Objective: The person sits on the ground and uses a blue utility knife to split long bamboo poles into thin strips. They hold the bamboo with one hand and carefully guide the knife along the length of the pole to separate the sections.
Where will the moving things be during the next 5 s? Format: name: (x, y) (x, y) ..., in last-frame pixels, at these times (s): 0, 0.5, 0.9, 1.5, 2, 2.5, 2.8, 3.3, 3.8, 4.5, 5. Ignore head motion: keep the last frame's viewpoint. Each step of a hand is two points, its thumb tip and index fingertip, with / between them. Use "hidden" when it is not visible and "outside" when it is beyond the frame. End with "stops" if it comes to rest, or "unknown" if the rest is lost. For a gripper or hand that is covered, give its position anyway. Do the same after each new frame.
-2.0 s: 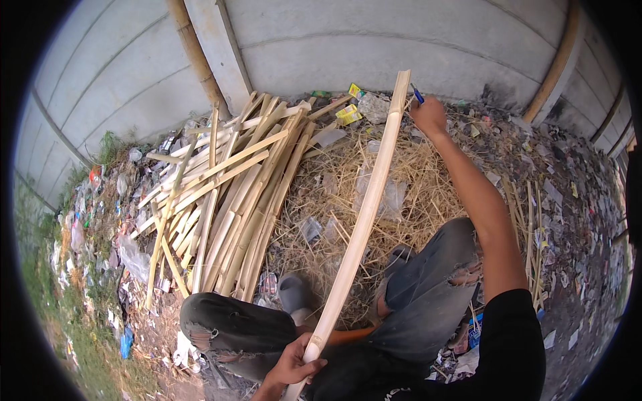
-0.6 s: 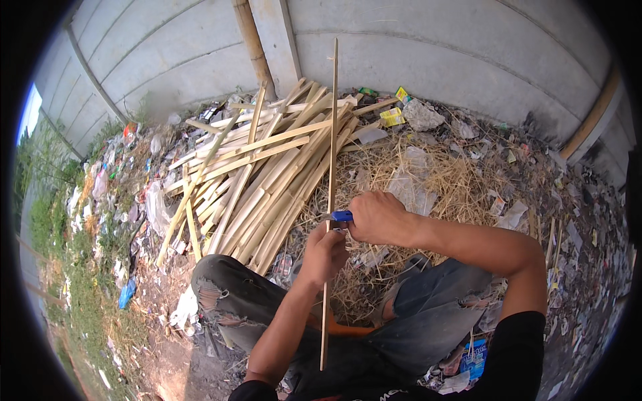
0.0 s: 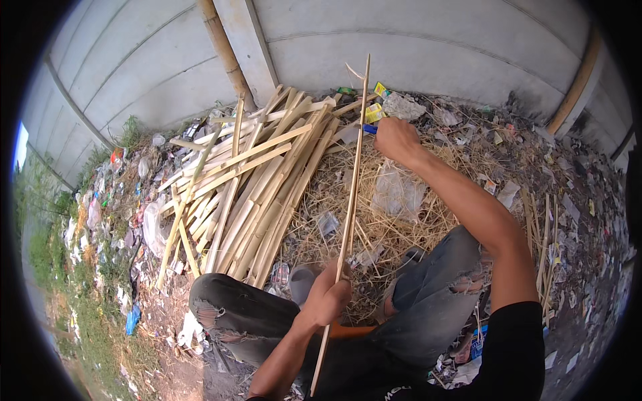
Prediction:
long split bamboo strip: (346, 236) (361, 244) (378, 260) (350, 242) (359, 241) (360, 242) (366, 245) (376, 248) (315, 262) (325, 232) (317, 224)
blue utility knife: (372, 129) (418, 117) (462, 110) (421, 111) (421, 121) (424, 120) (437, 127) (457, 113) (468, 111) (356, 236) (339, 234)
left hand: (346, 283)/(350, 275) (329, 337)/(336, 324) (313, 379)/(317, 369) (323, 344)/(308, 341) (323, 343)/(306, 341) (322, 341)/(308, 338) (319, 348)/(313, 347) (316, 339)/(327, 348) (319, 318)/(320, 327) (336, 245)/(335, 248) (331, 251)/(330, 254)
right hand: (383, 138)/(387, 136) (429, 122)/(429, 123) (463, 122)/(468, 121) (399, 113)/(418, 133) (399, 124)/(411, 138) (405, 128)/(425, 139) (417, 119)/(432, 129) (451, 91)/(462, 106) (458, 100)/(460, 108) (348, 246)/(363, 235) (337, 243)/(351, 236)

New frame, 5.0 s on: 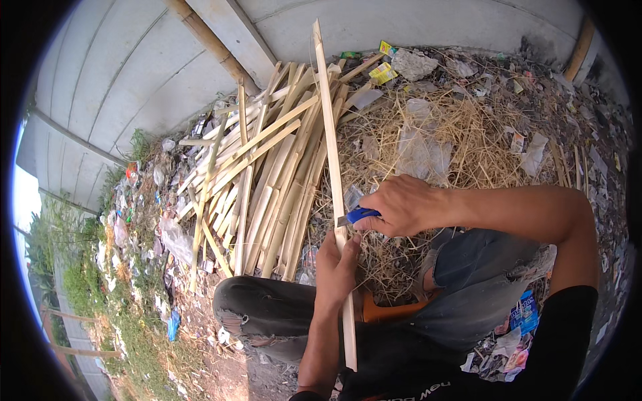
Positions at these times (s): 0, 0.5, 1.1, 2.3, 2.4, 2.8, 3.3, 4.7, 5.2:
long split bamboo strip: (338, 206) (396, 218) (401, 245) (427, 257) (434, 252) (462, 246) (399, 279) (383, 243) (375, 247)
blue utility knife: (363, 215) (432, 88) (467, 60) (523, 162) (526, 171) (544, 182) (523, 165) (421, 241) (434, 205)
left hand: (357, 235)/(357, 236) (387, 303)/(379, 303) (361, 357)/(360, 350) (368, 368)/(356, 363) (361, 368)/(352, 364) (377, 361)/(372, 356) (323, 382)/(312, 380) (390, 248)/(377, 220) (390, 227)/(392, 210)
right hand: (362, 226)/(378, 214) (423, 91)/(438, 105) (453, 60)/(468, 67) (502, 144)/(501, 139) (505, 156)/(505, 152) (527, 167)/(528, 169) (510, 145)/(507, 149) (408, 250)/(414, 240) (430, 207)/(432, 211)

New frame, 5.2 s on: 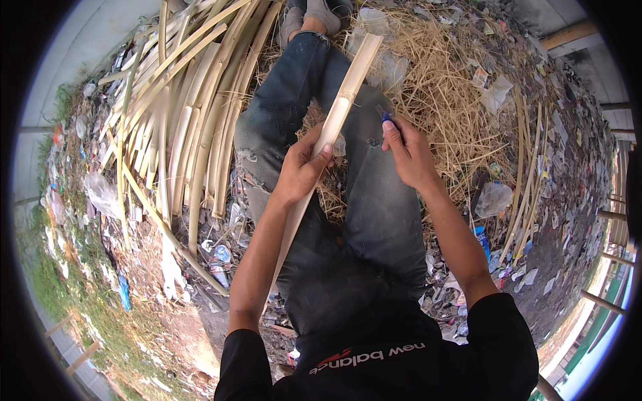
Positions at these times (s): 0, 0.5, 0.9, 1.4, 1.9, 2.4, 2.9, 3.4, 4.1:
long split bamboo strip: (313, 168) (346, 164) (364, 181) (371, 179) (372, 172) (367, 172) (374, 162) (379, 160) (382, 156)
blue utility knife: (388, 120) (424, 91) (424, 128) (406, 158) (390, 174) (435, 119) (449, 105) (463, 124) (467, 111)
left hand: (332, 144)/(333, 124) (348, 194)/(336, 154) (371, 194)/(362, 163) (385, 183)/(370, 152) (372, 190)/(368, 159) (351, 204)/(354, 175) (341, 212)/(351, 174) (330, 216)/(347, 174) (331, 214)/(346, 174)
right hand: (385, 122)/(384, 128) (398, 82)/(398, 85) (425, 129)/(422, 143) (399, 160)/(412, 166) (390, 165)/(402, 166) (430, 120)/(433, 130) (444, 102)/(450, 115) (444, 114)/(454, 119) (472, 90)/(462, 93)

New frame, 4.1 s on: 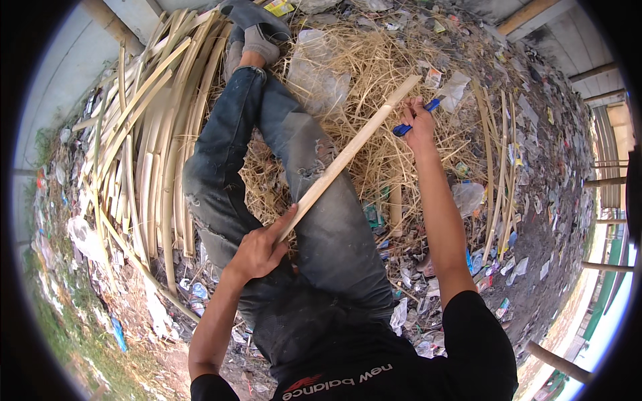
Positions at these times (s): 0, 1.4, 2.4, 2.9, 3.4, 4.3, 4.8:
long split bamboo strip: (325, 181) (313, 188) (325, 177) (328, 179) (329, 177) (337, 176) (339, 177)
blue utility knife: (417, 116) (381, 138) (356, 158) (346, 176) (354, 192) (379, 139) (363, 165)
left hand: (282, 245)/(291, 205) (240, 262)/(237, 254) (293, 223)/(287, 215) (302, 217)/(296, 208) (301, 219)/(296, 208) (303, 223)/(302, 208) (303, 224)/(303, 210)
right hand: (419, 94)/(410, 99) (377, 137)/(379, 148) (352, 153)/(355, 169) (340, 176)/(351, 192) (338, 175)/(359, 199) (375, 143)/(379, 156) (360, 161)/(366, 175)

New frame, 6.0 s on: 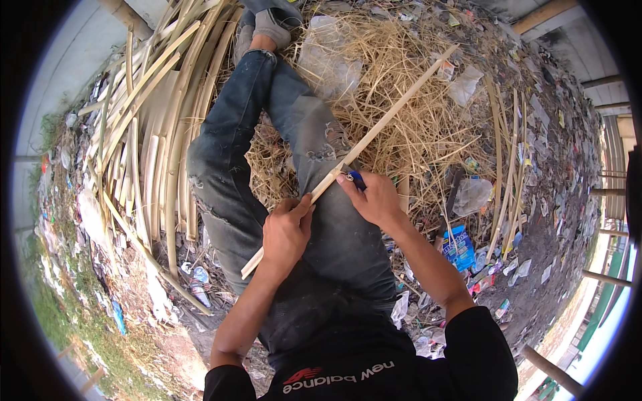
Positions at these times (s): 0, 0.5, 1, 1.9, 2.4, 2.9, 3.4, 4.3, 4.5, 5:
long split bamboo strip: (347, 160) (348, 159) (347, 160) (348, 162) (348, 161) (350, 162) (349, 163) (349, 162) (348, 163) (334, 181)
blue utility knife: (356, 178) (381, 138) (359, 164) (361, 173) (362, 170) (370, 187) (355, 171) (366, 161) (355, 178) (422, 136)
left hand: (310, 209)/(310, 195) (310, 207)/(310, 195) (309, 210)/(308, 196) (311, 209)/(310, 195) (312, 208)/(312, 195) (313, 208)/(313, 195) (312, 208)/(312, 194) (316, 206)/(313, 187) (316, 206)/(312, 186) (295, 226)/(294, 206)
right hand: (340, 179)/(357, 188) (374, 146)/(380, 161) (352, 167)/(361, 180) (345, 176)/(361, 184) (345, 171)/(364, 188) (347, 172)/(375, 194) (339, 173)/(359, 182) (368, 159)/(371, 173) (349, 178)/(364, 186) (410, 133)/(414, 149)

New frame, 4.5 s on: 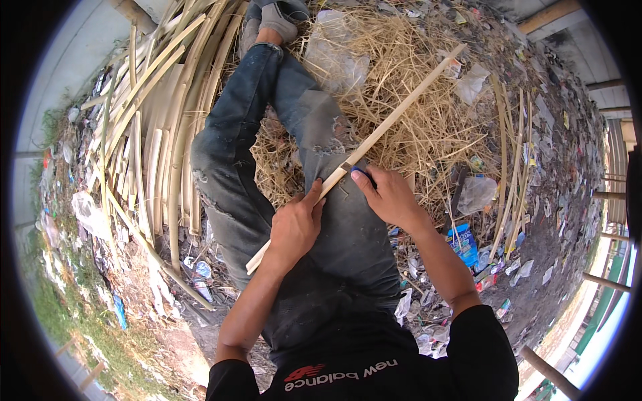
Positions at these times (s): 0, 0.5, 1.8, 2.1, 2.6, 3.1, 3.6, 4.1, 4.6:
long split bamboo strip: (354, 158) (340, 176) (349, 165) (349, 168) (349, 165) (348, 164) stops
blue utility knife: (361, 173) (428, 133) (366, 167) (365, 173) (368, 174) (388, 175) (365, 160) (366, 167) (362, 171)
left hand: (321, 202)/(318, 181) (300, 222)/(299, 201) (325, 216)/(315, 192) (329, 211)/(320, 188) (329, 208)/(321, 189) (327, 203)/(321, 186) stops
right hand: (355, 174)/(370, 182) (416, 129)/(420, 146) (365, 159)/(369, 175) (356, 170)/(367, 187) (353, 173)/(368, 186) (377, 156)/(383, 182) (358, 160)/(365, 174) (349, 166)/(365, 185) (346, 171)/(370, 185)

